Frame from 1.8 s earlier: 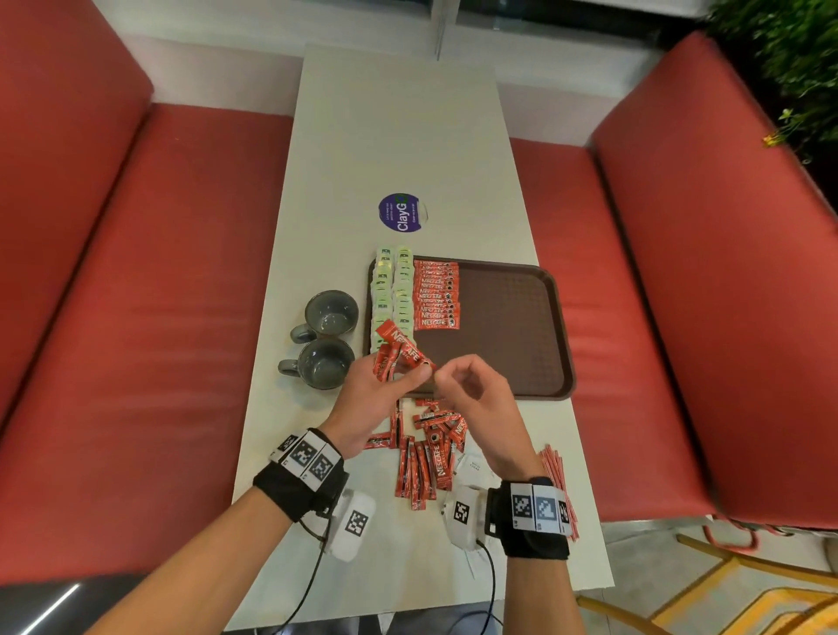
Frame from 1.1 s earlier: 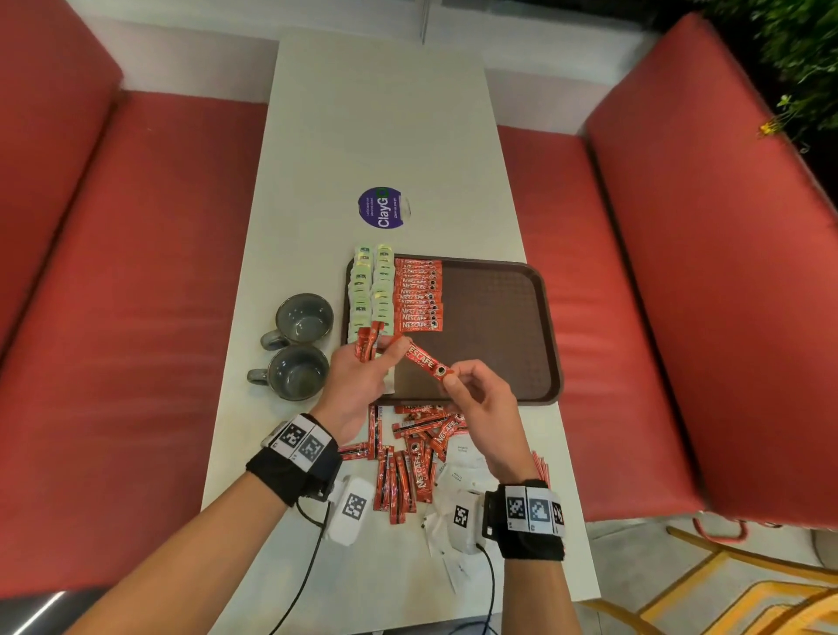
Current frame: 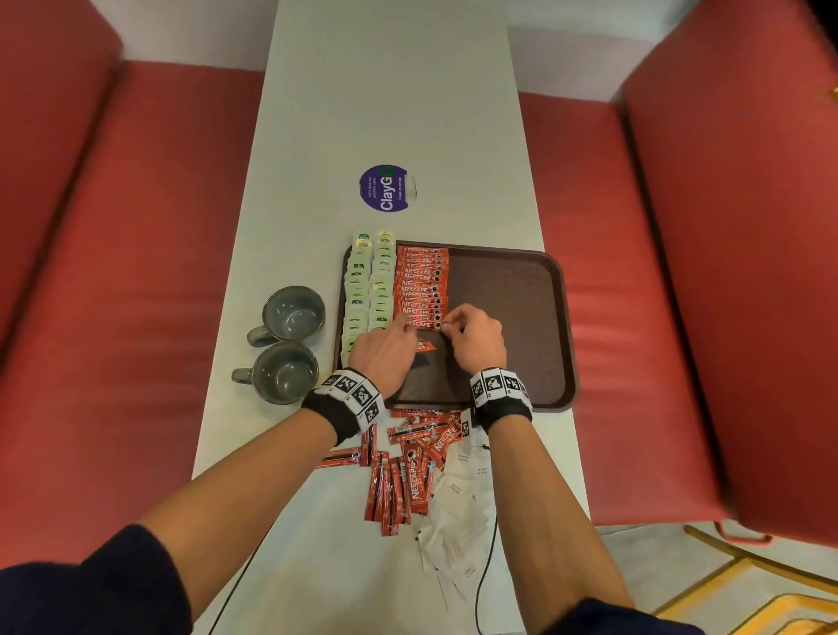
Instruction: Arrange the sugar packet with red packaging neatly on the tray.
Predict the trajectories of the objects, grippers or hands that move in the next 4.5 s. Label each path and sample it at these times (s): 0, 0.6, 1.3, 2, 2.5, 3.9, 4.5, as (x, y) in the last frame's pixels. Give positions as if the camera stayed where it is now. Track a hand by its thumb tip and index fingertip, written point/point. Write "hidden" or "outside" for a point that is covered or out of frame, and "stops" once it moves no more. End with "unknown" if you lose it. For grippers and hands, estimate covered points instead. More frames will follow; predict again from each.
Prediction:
red Nescafe stick packet: (424, 347) (422, 346) (376, 463) (402, 454) (392, 396) (424, 340) (417, 330)
red Nescafe stick packet: hidden hidden hidden (344, 401) (358, 387) hidden (425, 349)
left hand: (395, 350)/(402, 331) (398, 349)/(403, 331) (423, 432)/(406, 441) (397, 412)/(396, 410) (408, 399)/(405, 388) (424, 366)/(422, 368) (414, 355)/(408, 340)
right hand: (445, 323)/(446, 324) (449, 330)/(460, 320) (422, 406)/(427, 409) (433, 412)/(456, 405) (426, 395)/(430, 393) (452, 340)/(451, 342) (433, 328)/(441, 322)

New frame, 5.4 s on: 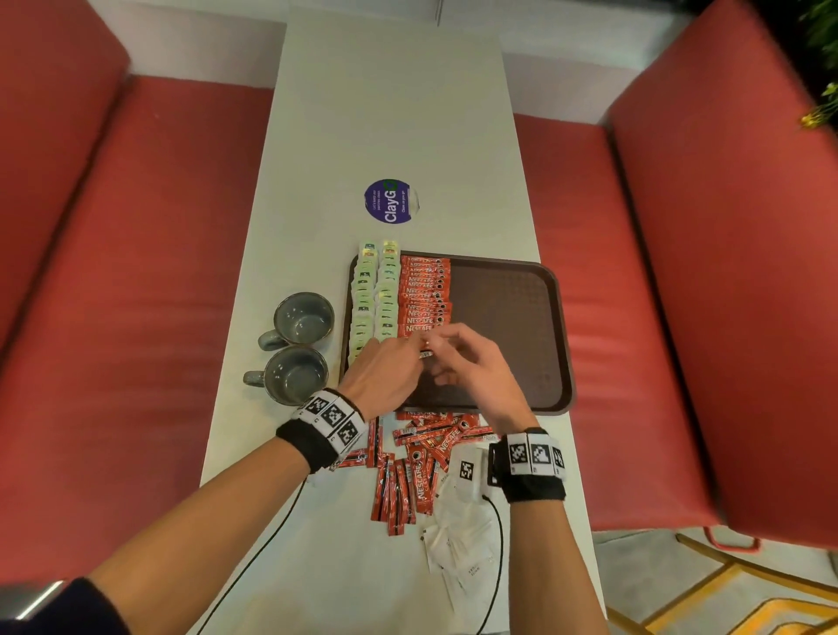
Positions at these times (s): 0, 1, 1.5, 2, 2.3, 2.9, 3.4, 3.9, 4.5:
left hand: (422, 354)/(424, 345) (421, 362)/(414, 343) (437, 369)/(424, 358) (430, 362)/(432, 361) (415, 336)/(415, 341) (441, 382)/(436, 367) (436, 372)/(423, 356) stops
right hand: (436, 342)/(429, 342) (453, 364)/(473, 358) (442, 361)/(456, 353) (438, 369)/(435, 365) (445, 367)/(443, 365) (447, 347)/(447, 346) (443, 342)/(447, 336) (433, 329)/(424, 301) (441, 346)/(459, 339)

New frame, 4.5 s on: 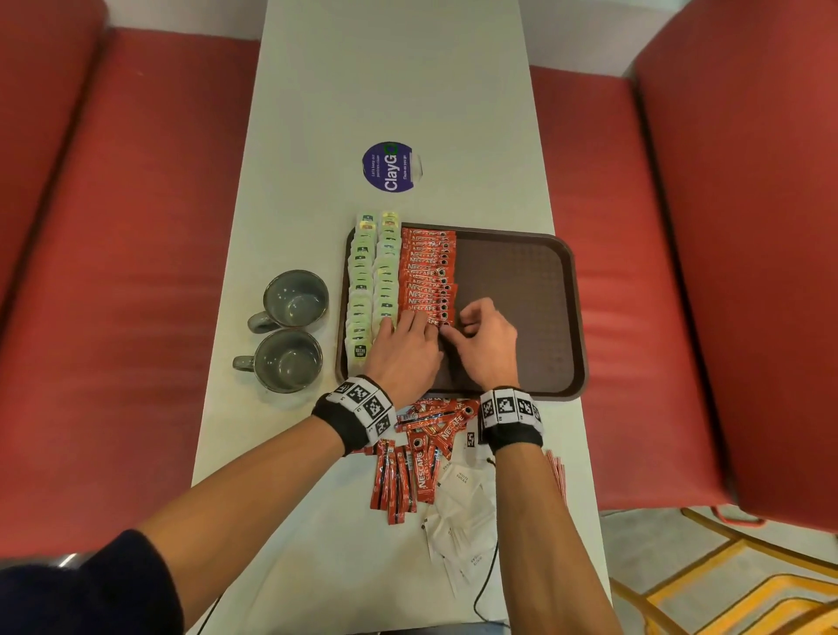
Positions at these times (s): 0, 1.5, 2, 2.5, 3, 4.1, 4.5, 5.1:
red Nescafe stick packet: hidden (484, 445) (484, 445) (467, 431) (355, 460) (354, 494) (371, 511) (364, 505)
red Nescafe stick packet: hidden hidden hidden (319, 473) (283, 468) (247, 464) (280, 518) (271, 496)
red Nescafe stick packet: hidden hidden hidden hidden hidden hidden (274, 533) (265, 509)
red Nescafe stick packet: hidden hidden hidden hidden hidden hidden (263, 536) (255, 512)
left hand: (437, 354)/(423, 336) (318, 474)/(356, 427) (304, 508)/(326, 472) (285, 493)/(298, 479) (287, 484)/(279, 493) (280, 466)/(289, 478) (334, 523)/(328, 527) (324, 505)/(322, 507)
right hand: (445, 327)/(464, 320) (418, 446)/(427, 411) (427, 452)/(416, 413) (494, 424)/(487, 414) (367, 501)/(362, 478) (375, 482)/(355, 509) (388, 502)/(376, 499) (395, 520)/(395, 513)

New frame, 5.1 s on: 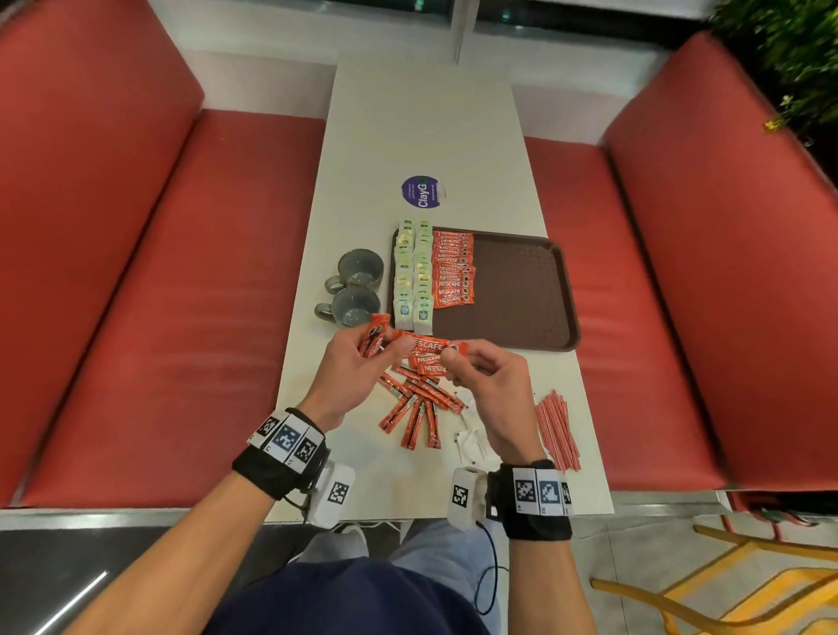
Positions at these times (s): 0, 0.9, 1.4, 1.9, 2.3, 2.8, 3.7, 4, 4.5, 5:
red Nescafe stick packet: (431, 344) (459, 305) (454, 297) stops
red Nescafe stick packet: (376, 331) (465, 310) (462, 295) (466, 290) (466, 285) (464, 283) (459, 265) (467, 265) (459, 275) (456, 280)
red Nescafe stick packet: (372, 339) (462, 334) (459, 321) (464, 317) (463, 312) (462, 310) (447, 296) (435, 291) (421, 283) (426, 291)
red Nescafe stick packet: (365, 340) (460, 339) (456, 327) (461, 323) (461, 318) (459, 315) (437, 301) (427, 295) (412, 286) (421, 291)
left hand: (408, 337)/(405, 342) (439, 333)/(448, 323) (435, 324)/(444, 304) (441, 320)/(447, 302) (439, 316)/(447, 298) (440, 315)/(447, 293) (470, 300)/(475, 302) (454, 294)/(458, 297) (442, 284)/(438, 292) (450, 292)/(444, 293)
right hand: (451, 353)/(450, 356) (480, 307)/(477, 307) (472, 297)/(472, 297) (462, 297)/(480, 270) (461, 293)/(475, 269) (459, 288)/(465, 263) (473, 284)/(466, 292) (480, 288)/(476, 297) (474, 303)/(477, 301) (458, 311)/(461, 311)

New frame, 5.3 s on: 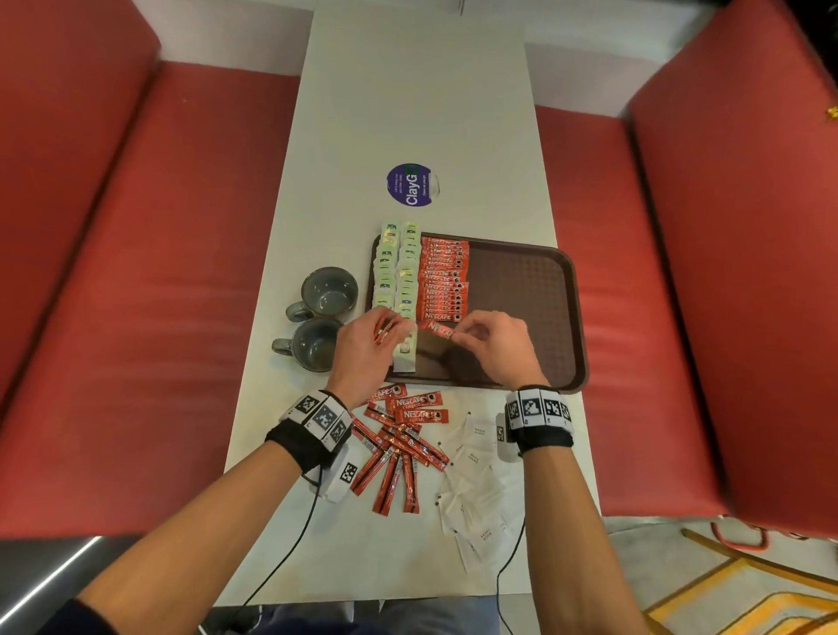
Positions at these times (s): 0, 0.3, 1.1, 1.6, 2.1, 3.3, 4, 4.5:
red Nescafe stick packet: (385, 329) (375, 352) (383, 355) (395, 352) (413, 361) (408, 328) (435, 355) (443, 330)
red Nescafe stick packet: (380, 334) (369, 354) (376, 355) (383, 355) (393, 353) (379, 337) (405, 346) (384, 340)
left hand: (410, 322)/(402, 328) (398, 345)/(390, 359) (402, 351)/(402, 353) (404, 353)/(414, 359) (416, 365)/(407, 365) (416, 343)/(403, 343) (427, 353)/(416, 350) (386, 342)/(375, 345)
right hand: (455, 337)/(457, 338) (449, 325)/(454, 325) (434, 331)/(458, 310) (434, 327)/(459, 311) (424, 342)/(429, 366) (435, 352)/(433, 347) (462, 357)/(460, 355) (471, 331)/(466, 331)

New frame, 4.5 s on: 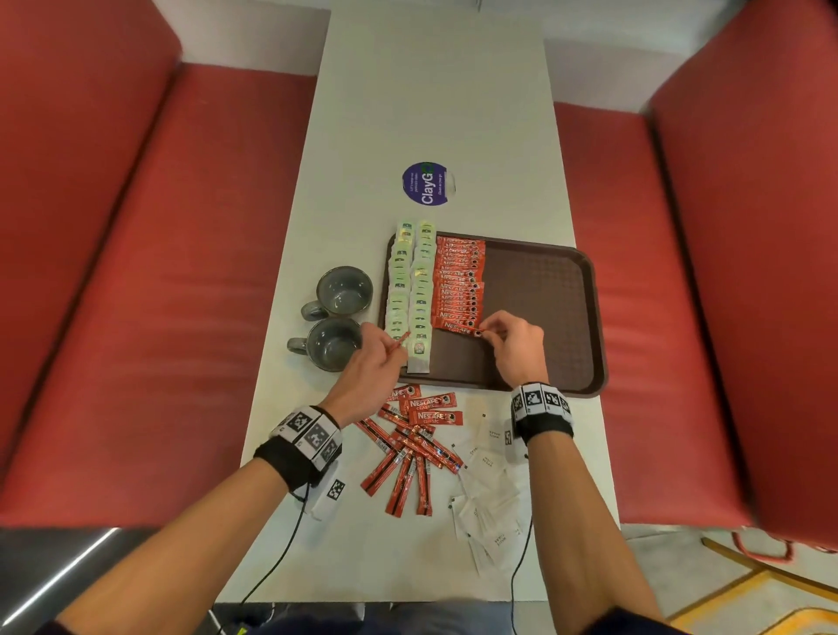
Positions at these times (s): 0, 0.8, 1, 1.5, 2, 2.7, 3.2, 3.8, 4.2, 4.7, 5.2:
red Nescafe stick packet: (399, 340) (413, 362) (420, 368) (439, 373) (455, 340) (458, 336) (457, 343) stops
red Nescafe stick packet: hidden hidden hidden hidden hidden hidden (439, 402) (386, 416) (376, 430) (357, 380) (347, 384)
red Nescafe stick packet: hidden hidden hidden hidden hidden hidden (441, 419) (402, 433) (400, 411) (395, 410) (382, 411)
left hand: (401, 343)/(390, 346) (420, 367)/(417, 362) (428, 378)/(425, 367) (443, 374)/(440, 364) (470, 372)/(456, 357) (462, 360)/(446, 345) (444, 362)/(440, 351) (369, 450)/(372, 430) (367, 435)/(362, 407) (373, 386)/(401, 390) (388, 404)/(392, 403)
right hand: (487, 332)/(482, 332) (443, 338)/(442, 338) (442, 370)/(444, 370) (460, 382)/(459, 377) (477, 343)/(473, 339) (476, 343)/(487, 334) (476, 346)/(488, 342) (412, 448)/(417, 428) (423, 418)/(424, 420) (379, 419)/(390, 410) (386, 427)/(405, 428)

